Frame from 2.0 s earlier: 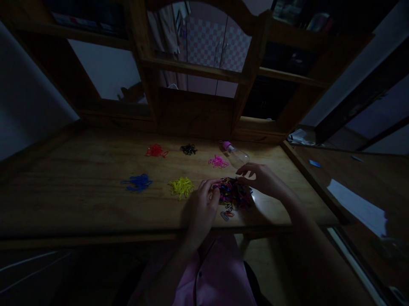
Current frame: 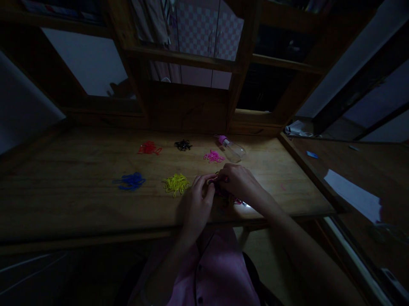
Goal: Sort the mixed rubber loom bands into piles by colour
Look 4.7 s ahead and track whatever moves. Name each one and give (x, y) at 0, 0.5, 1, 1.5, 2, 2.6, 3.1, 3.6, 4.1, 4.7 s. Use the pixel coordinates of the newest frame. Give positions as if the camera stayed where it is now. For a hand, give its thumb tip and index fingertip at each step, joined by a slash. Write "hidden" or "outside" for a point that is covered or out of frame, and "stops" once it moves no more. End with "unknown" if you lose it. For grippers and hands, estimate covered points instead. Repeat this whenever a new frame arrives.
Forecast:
small bunch of blue loom bands: hidden (251, 178) (248, 184) (246, 190) (223, 205) (182, 202) hidden hidden hidden hidden
right hand: (223, 181)/(218, 181) (253, 179)/(251, 176) (250, 192)/(245, 190) (243, 192)/(241, 188) (229, 199)/(219, 198) (253, 187)/(245, 183) (253, 184)/(248, 181) (261, 179)/(257, 178) stops

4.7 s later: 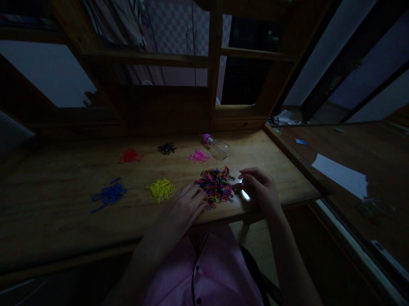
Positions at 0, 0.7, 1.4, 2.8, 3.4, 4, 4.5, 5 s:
red loom band: hidden hidden hidden hidden (227, 173) (133, 145) hidden hidden
left hand: (206, 203)/(208, 204) (224, 194)/(227, 189) (226, 187)/(229, 183) (202, 194)/(206, 191) (202, 197)/(209, 195) (203, 201)/(209, 189) (203, 194)/(206, 187) (202, 192)/(203, 185)
right hand: (246, 174)/(242, 173) (246, 175)/(242, 173) (237, 182)/(233, 178) (232, 187)/(233, 183) (229, 173)/(230, 173) (131, 148)/(134, 145) (226, 160)/(226, 160) (212, 193)/(204, 192)

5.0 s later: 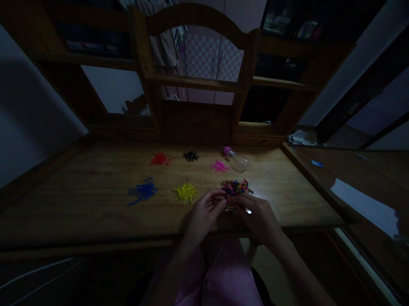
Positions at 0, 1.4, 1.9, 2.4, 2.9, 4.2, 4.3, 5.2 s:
left hand: (226, 200)/(225, 194) (215, 194)/(219, 192) (220, 196)/(221, 193) (225, 197)/(225, 193) (225, 198)/(223, 197) (226, 201)/(224, 201) (223, 198)/(220, 197) (226, 205)/(230, 204)
right hand: (234, 203)/(227, 201) (230, 199)/(226, 199) (236, 193)/(232, 190) (236, 194)/(235, 190) (237, 194)/(236, 192) (252, 182)/(252, 185) (252, 184)/(253, 184) (254, 199)/(251, 200)

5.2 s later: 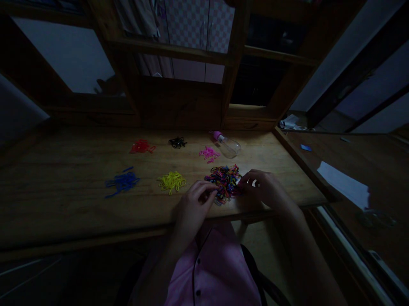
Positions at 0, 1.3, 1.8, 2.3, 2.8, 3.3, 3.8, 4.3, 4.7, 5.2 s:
pink loom band: hidden (244, 171) (220, 154) hidden hidden hidden hidden hidden hidden hidden
pink loom band: hidden hidden hidden hidden (210, 177) (211, 179) (213, 172) (208, 160) hidden hidden
left hand: (215, 192)/(219, 191) (215, 189)/(218, 191) (211, 187)/(215, 189) (206, 187)/(212, 185) (211, 187)/(213, 187) (210, 183)/(210, 184) (214, 172)/(211, 171) (210, 165)/(211, 165) (215, 156)/(219, 154) (221, 168)/(223, 169)
right hand: (244, 184)/(241, 185) (244, 175)/(242, 174) (222, 155)/(222, 155) (242, 159)/(239, 158) (256, 168)/(252, 168) stops

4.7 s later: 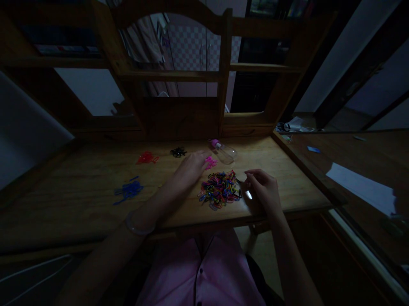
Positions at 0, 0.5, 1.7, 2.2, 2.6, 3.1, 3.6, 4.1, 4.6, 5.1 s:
left hand: (211, 162)/(215, 160) (218, 174)/(220, 175) (220, 180)/(223, 175) (219, 180)/(220, 178) (212, 188)/(219, 190) (217, 192)/(224, 188) (213, 184)/(217, 183) (214, 189)/(214, 193) (212, 188)/(213, 190) (213, 184)/(212, 182)

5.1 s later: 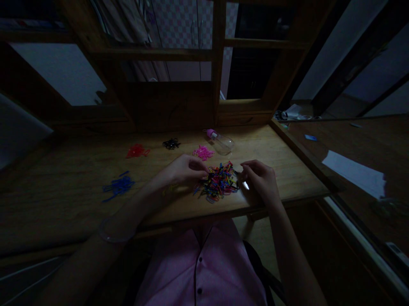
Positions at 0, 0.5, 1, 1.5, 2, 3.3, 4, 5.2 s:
left hand: (209, 176)/(208, 174) (210, 166)/(214, 167) (212, 171)/(216, 174) (211, 166)/(213, 164) (207, 164)/(207, 162) (214, 187)/(218, 187) (204, 186)/(204, 187) (201, 184)/(203, 187)
right hand: (245, 166)/(242, 166) (245, 166)/(242, 166) (245, 166)/(242, 167) (245, 167)/(242, 167) (245, 166)/(242, 167) (244, 167)/(241, 168) (235, 173)/(235, 175) (234, 175)/(233, 173)

